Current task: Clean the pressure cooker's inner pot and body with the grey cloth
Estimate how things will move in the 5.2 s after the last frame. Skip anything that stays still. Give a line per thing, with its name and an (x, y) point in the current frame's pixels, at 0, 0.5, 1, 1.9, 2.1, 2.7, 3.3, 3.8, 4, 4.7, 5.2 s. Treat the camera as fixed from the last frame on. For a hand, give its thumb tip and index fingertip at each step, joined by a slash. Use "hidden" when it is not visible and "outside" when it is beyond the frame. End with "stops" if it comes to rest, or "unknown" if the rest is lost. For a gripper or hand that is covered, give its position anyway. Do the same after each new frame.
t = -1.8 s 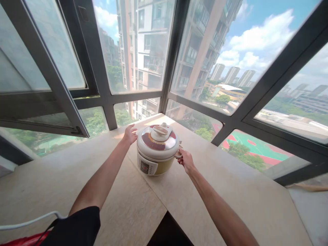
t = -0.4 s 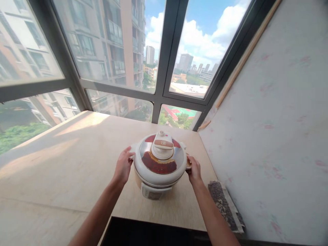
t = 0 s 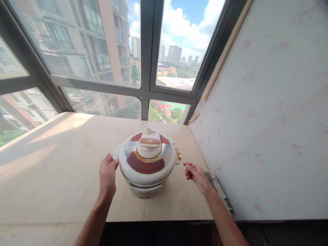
pressure cooker lid: (148, 155) (148, 154) (148, 154) (148, 154) (148, 154) (147, 156) (147, 157) (147, 157) (147, 156) (148, 155) (155, 130)
grey cloth: (219, 193) (219, 193) (212, 192) (203, 206) stops
left hand: (117, 159)/(113, 153) (155, 168)/(156, 158) (153, 166)/(152, 154) (117, 147)/(116, 142) (120, 145)/(123, 145) (121, 146)/(124, 145) (122, 146)/(126, 147) (122, 147)/(126, 147) (121, 147)/(126, 148) (120, 147)/(126, 148) (121, 147)/(124, 145)
right hand: (186, 165)/(184, 166) (206, 179)/(209, 172) (202, 183)/(204, 173) (176, 149)/(176, 138) (144, 145)/(146, 135) (137, 147)/(144, 142) (135, 146)/(142, 139) (135, 143)/(145, 137) (136, 141)/(146, 136) (139, 139)/(149, 134) (148, 112)/(158, 117)

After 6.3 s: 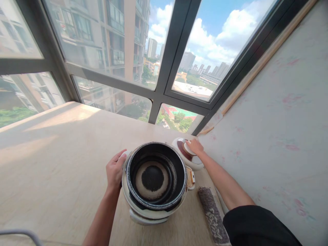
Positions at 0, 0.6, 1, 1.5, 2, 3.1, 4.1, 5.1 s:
pressure cooker body: (154, 186) (154, 186) (154, 186) (154, 186) (154, 186) (153, 181) (145, 189) (147, 205)
pressure cooker lid: (189, 153) (188, 154) (189, 156) (191, 159) (191, 159) (193, 161) stops
black inner pot: (156, 176) (156, 176) (156, 176) (156, 176) (156, 176) (157, 174) (148, 179) (150, 188)
left hand: (127, 154)/(127, 151) (127, 154)/(126, 151) (127, 154)/(126, 151) (127, 154)/(126, 151) (127, 154)/(126, 151) (127, 155)/(127, 151) (116, 159)/(117, 155) (107, 167)/(113, 161)
right hand: (186, 141)/(192, 142) (186, 144)/(192, 145) (188, 146)/(194, 147) (188, 149)/(193, 149) (188, 151)/(193, 150) (191, 173)/(186, 165) unknown

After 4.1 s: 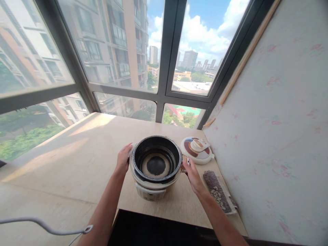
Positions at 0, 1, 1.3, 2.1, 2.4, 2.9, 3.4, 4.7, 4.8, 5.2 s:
black inner pot: (156, 159) (157, 159) (157, 160) (157, 158) (158, 156) (163, 149) (236, 163) (216, 201) (213, 199) (210, 193)
left hand: (132, 146)/(133, 144) (127, 147)/(130, 145) (129, 148)/(131, 146) (126, 150)/(128, 145) (124, 148)/(126, 141) (119, 138)/(122, 127) (183, 146)/(186, 132) (197, 216)/(192, 208) (195, 215)/(191, 208) (193, 207)/(190, 203)

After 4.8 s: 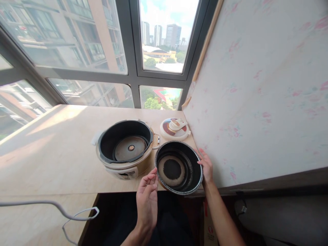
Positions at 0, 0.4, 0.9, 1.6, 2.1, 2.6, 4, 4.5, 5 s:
black inner pot: (178, 167) (177, 163) (176, 160) stops
grey cloth: (193, 163) (193, 163) (193, 163) (193, 163) (193, 163) hidden (177, 157) (175, 167) (182, 164)
left hand: (156, 183)/(154, 178) (158, 177)/(155, 174) (158, 172)/(156, 171) (158, 169)/(157, 168) (163, 170)/(155, 160) (165, 169)/(153, 158) (165, 168)/(159, 156) stops
right hand: (198, 161)/(199, 149) (196, 156)/(196, 146) (194, 154)/(195, 144) (193, 152)/(194, 144) (194, 155)/(195, 150) (193, 158)/(194, 153) (175, 155)/(175, 147) (165, 165)/(162, 157) (182, 167)/(175, 168)

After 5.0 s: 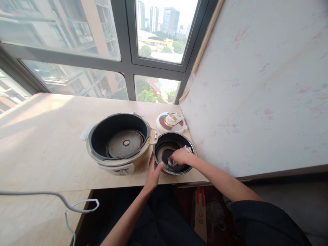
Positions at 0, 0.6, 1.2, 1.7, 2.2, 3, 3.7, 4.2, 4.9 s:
grey cloth: (178, 159) (176, 152) (175, 152) (170, 154) (172, 157) (170, 152) (172, 154) (172, 159) (171, 164)
right hand: (178, 161)/(171, 162) (170, 150)/(170, 150) (177, 150)/(181, 146) (165, 157)/(166, 144) (165, 164)/(157, 160) (171, 151)/(167, 144) (172, 153)/(169, 147) (169, 160)/(164, 153) (171, 168)/(164, 164)

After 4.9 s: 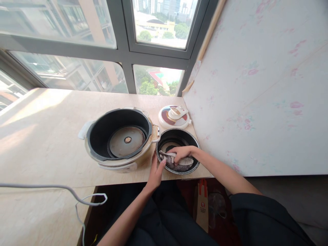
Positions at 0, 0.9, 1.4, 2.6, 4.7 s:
grey cloth: (175, 161) (172, 149) (184, 142) (192, 136) (183, 165)
left hand: (164, 160)/(160, 148) (164, 160)/(159, 147) (164, 160)/(159, 147) (159, 147)/(157, 141) (158, 148)/(158, 142)
right hand: (175, 165)/(168, 160) (165, 139)/(167, 135) (182, 133)/(184, 132) (187, 132)/(189, 122) (177, 169)/(169, 157)

